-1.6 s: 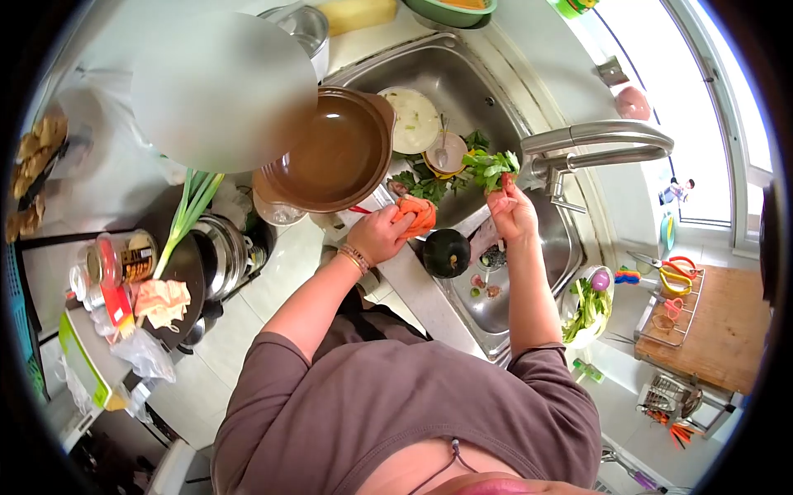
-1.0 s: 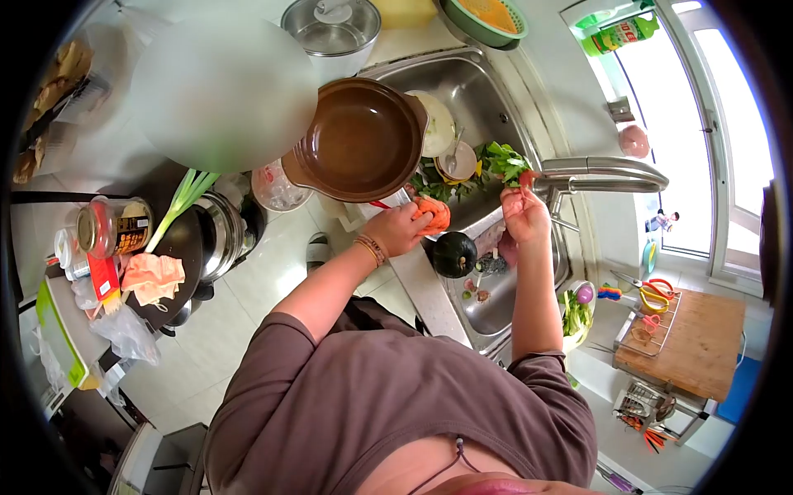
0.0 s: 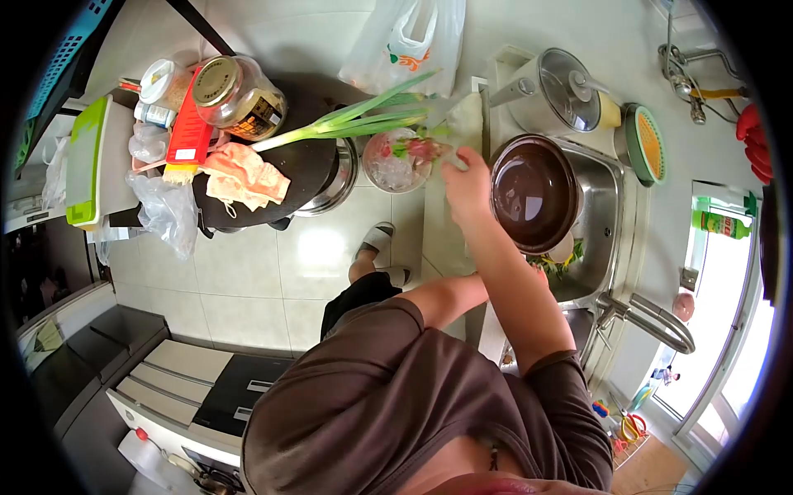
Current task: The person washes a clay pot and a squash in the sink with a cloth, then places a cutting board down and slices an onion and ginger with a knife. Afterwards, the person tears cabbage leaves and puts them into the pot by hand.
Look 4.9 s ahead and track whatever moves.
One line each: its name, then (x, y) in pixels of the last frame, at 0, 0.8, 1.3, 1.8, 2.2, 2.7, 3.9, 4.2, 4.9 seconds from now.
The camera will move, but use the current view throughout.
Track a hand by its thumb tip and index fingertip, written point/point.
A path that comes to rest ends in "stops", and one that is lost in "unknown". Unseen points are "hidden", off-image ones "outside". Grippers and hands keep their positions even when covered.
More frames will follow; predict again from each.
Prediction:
bunch of leafy vegetable scraps: (419, 148) (452, 199) hidden hidden hidden hidden hidden hidden hidden
orange dish cloth: hidden (553, 292) (589, 294) (605, 271) (586, 338) (583, 314) (540, 333) stops
dark green round squash: (530, 320) (530, 320) (530, 320) (530, 320) (535, 328) (589, 274) (598, 273) (598, 282) (625, 241)
left hand: (533, 290)/(539, 279) (542, 296)/(553, 282) (604, 272)/(601, 284) (590, 257)/(580, 263) (533, 341)/(559, 331) (615, 259)/(606, 282) (619, 275)/(614, 271) (625, 273)/(617, 287) (640, 259)/(638, 245)
right hand: (448, 164)/(457, 153) (608, 353)/(625, 343) (609, 301)/(607, 292) (624, 281)/(626, 274) (601, 345)/(601, 335) (586, 324)/(588, 322) (619, 293)/(617, 289) (626, 297)/(627, 295) (579, 253)/(571, 245)

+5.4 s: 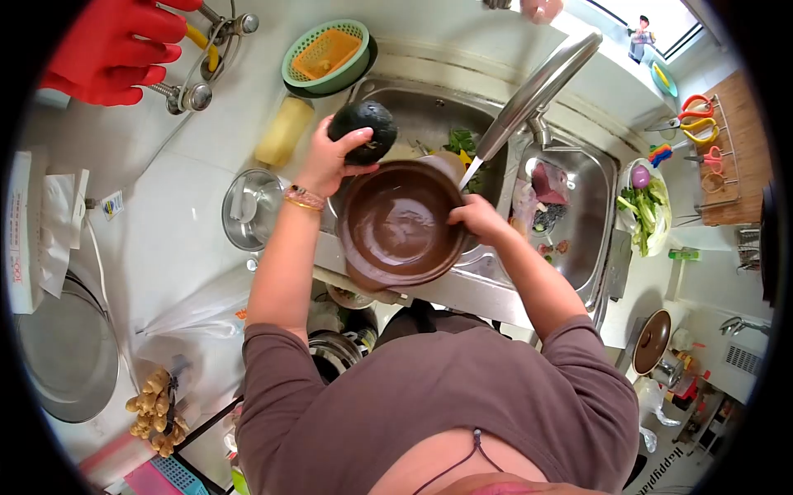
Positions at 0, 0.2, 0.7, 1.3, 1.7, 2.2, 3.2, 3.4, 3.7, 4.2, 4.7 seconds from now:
dark green round squash: (362, 131) (357, 126) (335, 139) (314, 127) (307, 95) (318, 127) (399, 183) (441, 183) (478, 182) (488, 173) (480, 170)
brown clay pot: (403, 224) (466, 204) (461, 194) (402, 191) (394, 181) (364, 241) (366, 254) stops
left hand: (368, 131)/(358, 116) (361, 124)/(353, 111) (337, 136)/(334, 126) (318, 126)/(313, 113) (307, 93)/(307, 78) (319, 127)/(317, 112) (398, 176)/(399, 172) (435, 168)/(441, 170) (460, 154)/(479, 167) (486, 165)/(485, 163) (471, 160)/(477, 161)
right hand: (450, 218)/(446, 215) (508, 221)/(503, 211) (495, 221)/(494, 217) (439, 212)/(427, 215) (403, 214)/(378, 221) (412, 239)/(408, 229) (487, 232)/(490, 256) (718, 326)/(651, 348) unknown

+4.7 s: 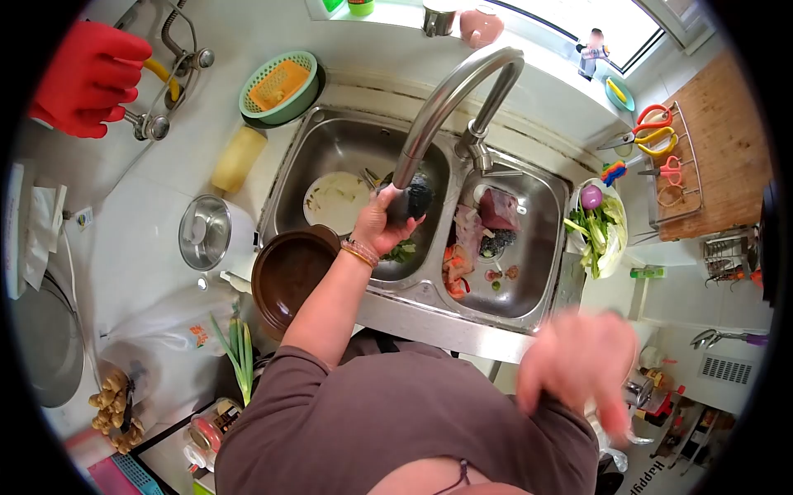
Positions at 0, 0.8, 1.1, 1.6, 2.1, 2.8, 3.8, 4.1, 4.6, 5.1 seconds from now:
dark green round squash: (408, 198) (389, 200) (399, 198) (427, 205) (421, 242) (518, 283) (606, 298) stops
brown clay pot lid: (614, 363) (614, 363) (614, 363) (614, 363) (614, 363) (614, 363) (614, 363) (607, 360) (650, 368) (483, 285)
left hand: (395, 189)/(404, 189) (389, 171)/(403, 177) (394, 169)/(401, 167) (449, 212)/(442, 198) (437, 257)/(425, 227) (539, 293)/(526, 278) (619, 342)/(621, 326) (596, 336)/(596, 323) (629, 346)/(636, 334) (434, 313)/(442, 285)
right hand: (608, 408)/(583, 394) (399, 195)/(401, 178) (417, 171)/(412, 176) (455, 198)/(448, 190) (493, 194)/(494, 191) (514, 313)/(553, 273) (601, 302)/(623, 304) (598, 312)/(618, 310) (597, 321)/(616, 317) (550, 298)/(553, 283)

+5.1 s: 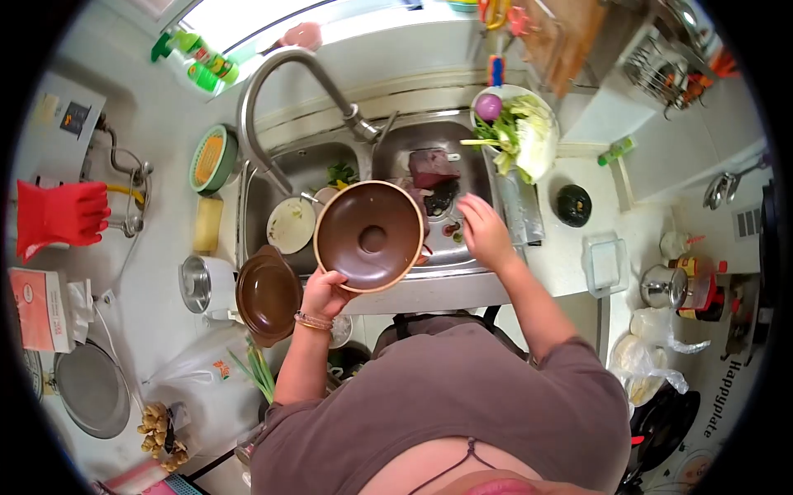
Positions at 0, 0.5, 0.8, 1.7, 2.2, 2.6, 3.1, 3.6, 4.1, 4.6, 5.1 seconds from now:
brown clay pot lid: (369, 236) (296, 199) (302, 193) (316, 213) (309, 211) (317, 213) (311, 205) (311, 190) (319, 192) stops
steel wool scourer: (441, 198) (441, 198) (442, 192) (311, 177) (277, 194) (299, 173) (319, 161) (292, 153) (292, 200) (306, 214) (317, 200)
left hand: (344, 277)/(349, 252) (292, 234)/(306, 219) (298, 227)/(313, 210) (318, 244)/(305, 218) (312, 245)/(289, 214) (317, 245)/(293, 214) (310, 239)/(283, 205) (310, 230)/(289, 198) (294, 212)/(311, 205) (294, 213)/(308, 205) (316, 225)/(311, 209)
right hand: (468, 223)/(462, 206) (385, 142)/(385, 127) (443, 197)/(453, 191) (317, 189)/(321, 174) (279, 203)/(277, 194) (290, 184)/(295, 181) (314, 165)/(323, 166) (291, 193)/(284, 162) (303, 206)/(293, 189) (320, 217)/(310, 211) (328, 199)/(322, 192)

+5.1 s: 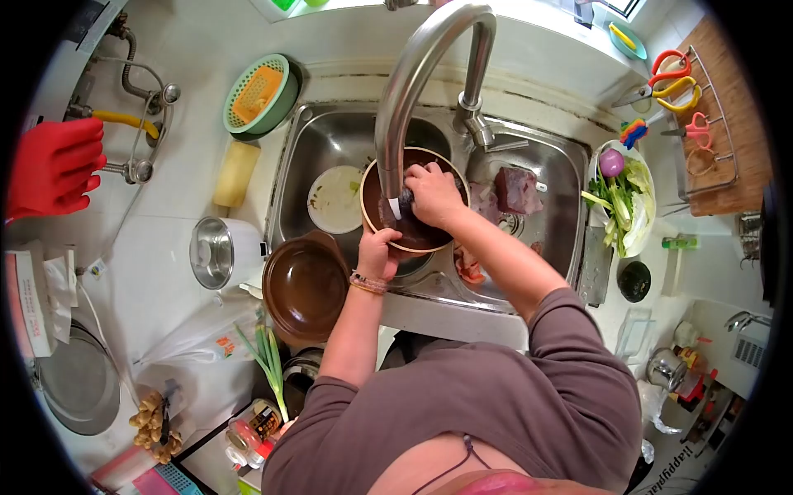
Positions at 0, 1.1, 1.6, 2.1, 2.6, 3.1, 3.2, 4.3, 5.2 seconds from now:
brown clay pot lid: (415, 199) (401, 205) (387, 204) (396, 211) (396, 213) (390, 186) (376, 185) (389, 197) (372, 210)
steel wool scourer: (406, 199) (391, 196) (387, 210) (389, 208) (436, 209) (503, 265) stops
left hand: (399, 230)/(392, 204) (377, 214)/(382, 203) (378, 238)/(365, 199) (383, 245)/(365, 203) (382, 244)/(378, 217) (387, 234)/(361, 205) (379, 234)/(354, 204) (373, 221)/(372, 207) (354, 213)/(376, 201)
right hand: (417, 198)/(409, 186) (401, 203)/(389, 189) (402, 216)/(391, 202) (397, 219)/(397, 216) (461, 215)/(445, 202) (410, 205)/(409, 201) (403, 196)/(401, 195) (428, 207)/(425, 193) (366, 249)/(360, 212)

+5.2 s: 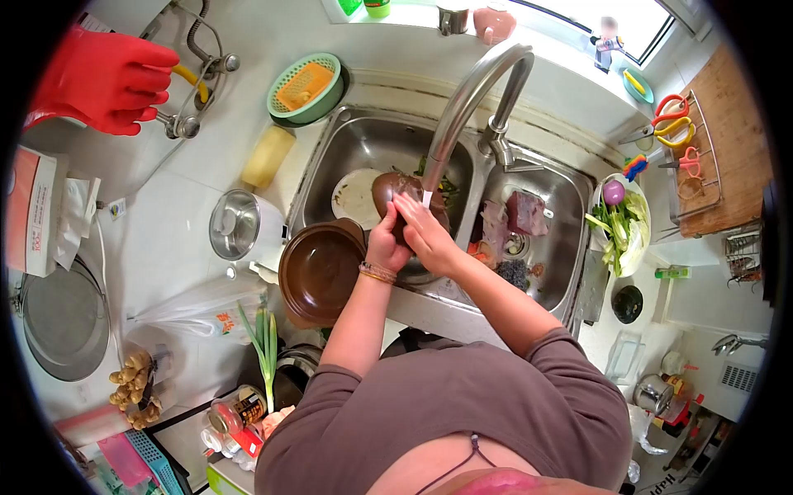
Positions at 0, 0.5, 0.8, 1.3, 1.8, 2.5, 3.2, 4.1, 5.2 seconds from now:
brown clay pot lid: (406, 202) (426, 209) (455, 198) (459, 207) (453, 190) (522, 250) (639, 364) (635, 362) (639, 374)
metal faucet lever: (525, 168) (525, 168) (525, 168) (525, 168) (525, 168) (525, 168) (525, 168) (548, 165) (543, 176)
wooden cutting board: (719, 146) (719, 146) (719, 146) (719, 146) (719, 146) (719, 146) (719, 146) (719, 146) (742, 150)
left hand: (388, 204)/(409, 196) (380, 199)/(400, 192) (414, 180)/(416, 179) (452, 217)/(418, 178) (427, 179)/(426, 167) (477, 214)/(493, 224) (445, 188)/(455, 187) (589, 179)/(571, 155) (503, 277)/(497, 258)
right hand: (400, 232)/(397, 201) (457, 171)/(446, 184) (485, 178)/(481, 177) (488, 193)/(485, 188) (457, 182)/(470, 181) (559, 248)/(559, 240) (610, 377)/(615, 374) (610, 373)/(614, 373) unknown

